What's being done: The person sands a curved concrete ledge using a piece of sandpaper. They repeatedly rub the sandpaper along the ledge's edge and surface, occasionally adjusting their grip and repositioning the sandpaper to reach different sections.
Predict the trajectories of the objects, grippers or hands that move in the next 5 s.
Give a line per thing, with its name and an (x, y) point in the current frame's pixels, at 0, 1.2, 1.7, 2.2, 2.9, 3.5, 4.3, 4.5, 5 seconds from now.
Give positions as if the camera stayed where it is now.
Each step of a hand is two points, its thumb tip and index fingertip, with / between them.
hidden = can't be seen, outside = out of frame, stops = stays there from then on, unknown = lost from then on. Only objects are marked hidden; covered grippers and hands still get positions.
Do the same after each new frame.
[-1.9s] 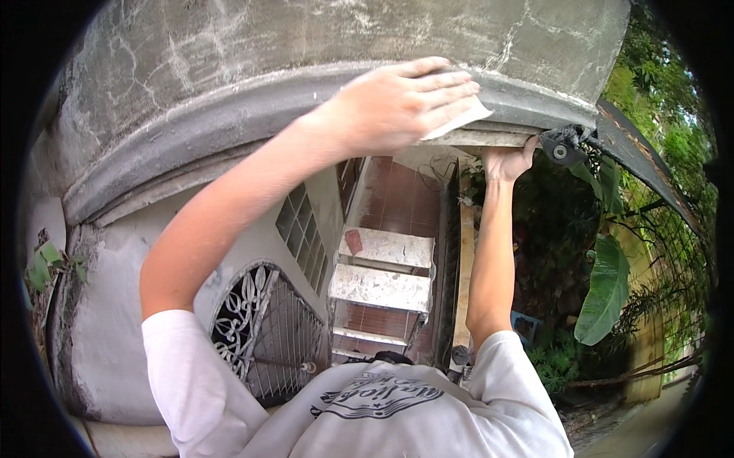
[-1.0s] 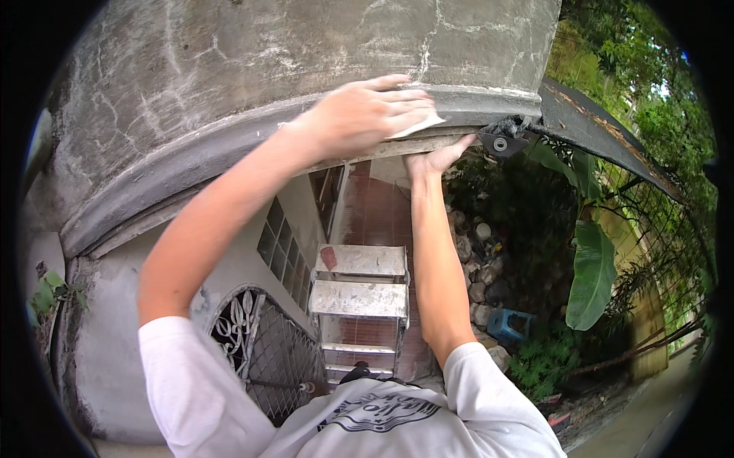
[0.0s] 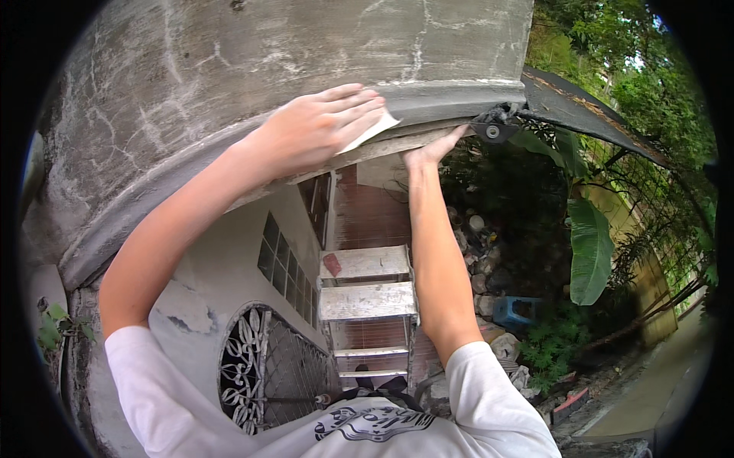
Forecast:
folded sandpaper with white backing: (374, 125) (505, 90) (507, 87) (514, 96) (525, 86) (516, 95) (517, 96) (514, 94) (520, 103)
left hand: (351, 132)/(382, 107) (481, 103)/(504, 91) (486, 93)/(506, 91) (497, 104)/(518, 97) (510, 88)/(525, 82) (498, 101)/(518, 100) (493, 94)/(509, 103) (489, 90)/(507, 100) (501, 101)/(517, 106)
right hand: (473, 123)/(440, 93) (467, 129)/(429, 99) (469, 125)/(431, 99) (469, 127)/(430, 103) (464, 127)/(428, 105) (464, 127)/(427, 104) (467, 127)/(431, 105) stops

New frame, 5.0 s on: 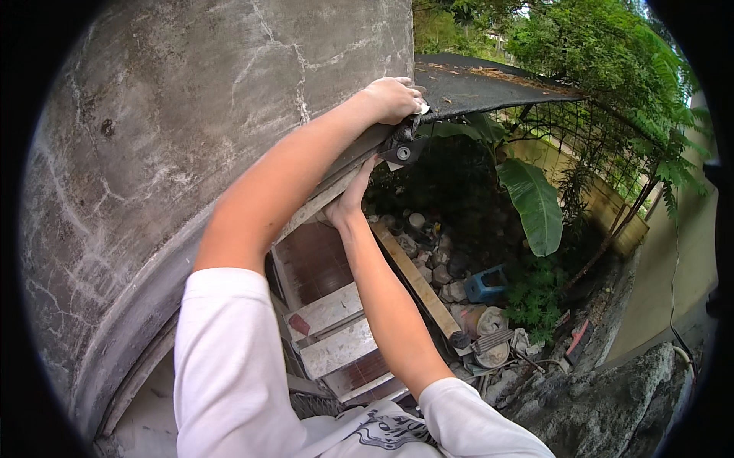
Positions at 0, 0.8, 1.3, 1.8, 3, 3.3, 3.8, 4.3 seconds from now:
folded sandpaper with white backing: (421, 105) (421, 103) (417, 101) (415, 101) (424, 110) (433, 106) (410, 100) (382, 119)
left hand: (401, 111)/(418, 109) (402, 103)/(419, 104) (391, 103)/(410, 108) (382, 100)/(401, 108) (399, 111)/(405, 109) (417, 108)/(424, 107) (387, 112)/(396, 109) (355, 130)/(376, 127)
right hand: (376, 154)/(335, 143) (373, 155)/(331, 144) (375, 154)/(333, 145) (375, 153)/(332, 143) (388, 154)/(347, 136) (385, 155)/(350, 139) (387, 147)/(350, 128) (394, 148)/(354, 128)

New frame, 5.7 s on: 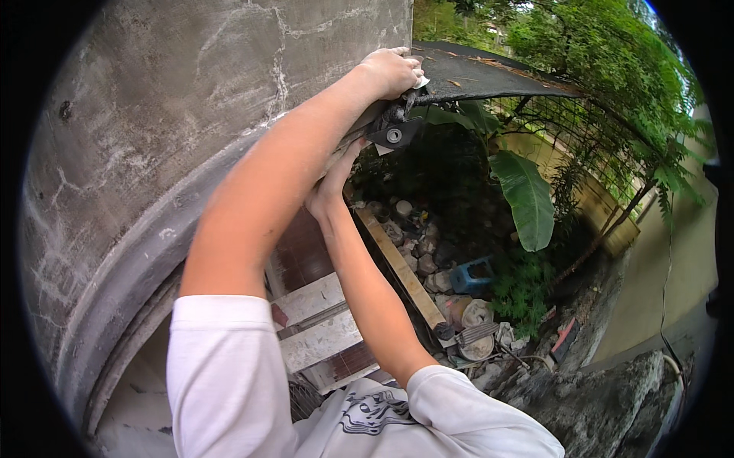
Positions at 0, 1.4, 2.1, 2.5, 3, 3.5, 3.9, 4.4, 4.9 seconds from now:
folded sandpaper with white backing: (420, 80) (296, 145) (258, 166) (304, 129) (343, 119) (225, 201) (348, 126) (137, 275) (73, 389)
left hand: (395, 86)/(417, 82) (257, 156)/(307, 130) (217, 188)/(270, 148) (276, 156)/(317, 123) (311, 136)/(355, 111) (195, 230)/(237, 182) (318, 147)/(352, 113) (127, 311)/(131, 271) (100, 412)/(72, 386)
right hand: (365, 141)/(321, 130) (375, 132)/(329, 107) (367, 136)/(324, 115) (369, 131)/(318, 101) (370, 137)/(324, 110) (374, 138)/(331, 116) (373, 138)/(331, 107) (374, 128)/(328, 109) (369, 126)/(321, 107)

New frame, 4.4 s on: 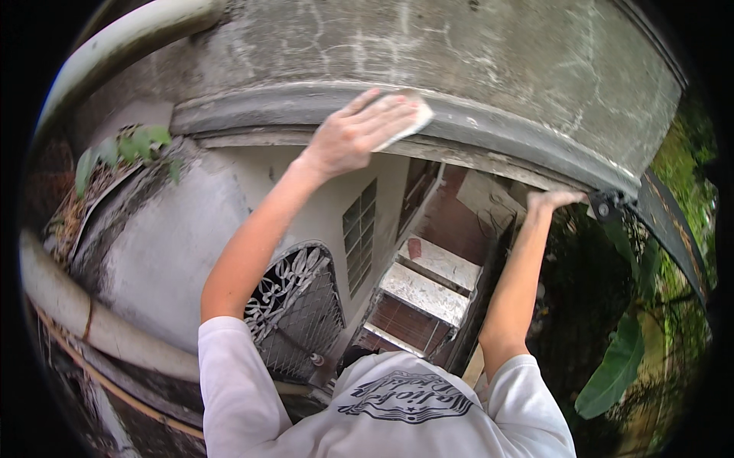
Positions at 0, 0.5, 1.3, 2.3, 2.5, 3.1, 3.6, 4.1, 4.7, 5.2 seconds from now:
folded sandpaper with white backing: (409, 119) (251, 109) (425, 108) (317, 101) (260, 122) hidden hidden (228, 126) (322, 229) (349, 145)
left hand: (373, 126)/(412, 113) (246, 143)/(258, 107) (401, 128)/(433, 106) (343, 114)/(323, 93) (293, 117)/(274, 111) (296, 110)/(285, 115) (280, 121)/(270, 117) (254, 125)/(238, 107) (320, 233)/(312, 223) (258, 153)/(308, 114)
right hand: (594, 198)/(575, 161) (591, 195)/(572, 156) (595, 191)/(575, 152) (586, 185)/(593, 162) (583, 185)/(590, 164) (576, 184)/(579, 167) (578, 188)/(581, 169) (577, 190)/(575, 168) (354, 239)/(340, 209) (375, 159)/(352, 140)

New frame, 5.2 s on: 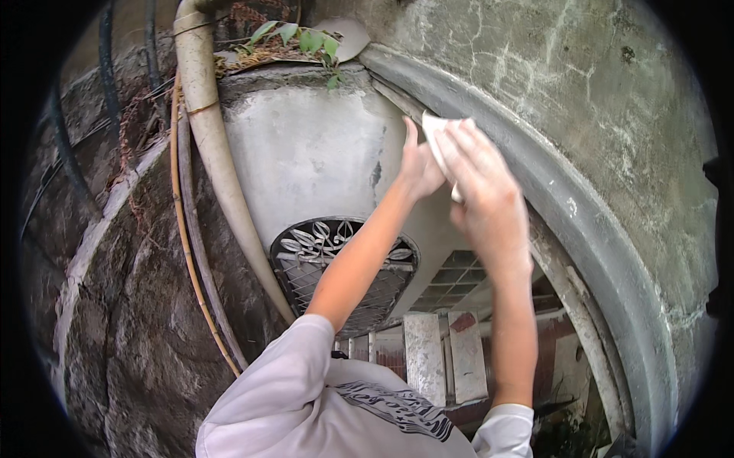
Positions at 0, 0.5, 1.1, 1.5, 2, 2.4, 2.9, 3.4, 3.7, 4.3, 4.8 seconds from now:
folded sandpaper with white backing: (442, 143) (469, 134) (461, 128) (453, 134) (456, 111) (469, 148) hidden hidden hidden (449, 253) (399, 62)
left hand: (399, 116)/(456, 114) (414, 112)/(453, 102) (411, 108)/(455, 99) (409, 111)/(454, 103) (414, 121)/(454, 117) (414, 127)/(446, 136) (413, 143)/(450, 153) (408, 131)/(451, 139) (438, 175)/(466, 187) (453, 248)/(455, 253) (417, 73)/(411, 81)
right hand: (463, 181)/(442, 136) (484, 165)/(472, 123) (485, 146)/(463, 107) (479, 152)/(454, 114) (465, 137)/(450, 102) (479, 181)/(468, 151) (534, 304)/(523, 290) (543, 283)/(533, 275) (534, 274)/(524, 268) (518, 311)/(509, 308) (535, 295)/(527, 290)

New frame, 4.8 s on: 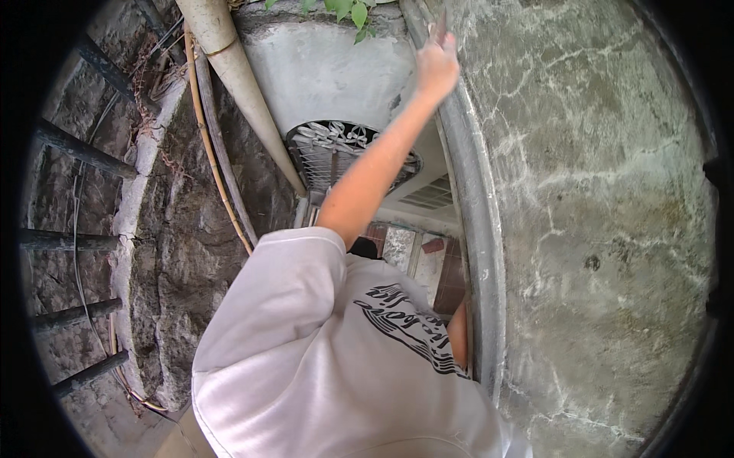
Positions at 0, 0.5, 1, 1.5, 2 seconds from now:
folded sandpaper with white backing: (440, 27) (443, 46) (437, 33) (446, 61) (441, 56)
left hand: (454, 50)/(447, 47) (451, 50)/(450, 48) (444, 41)/(441, 29) (455, 77)/(451, 56) (444, 81)/(450, 57)
right hand: (484, 264)/(483, 255) (484, 268)/(483, 259) (484, 266)/(483, 257) (456, 230)/(457, 222) (414, 197)/(423, 173)

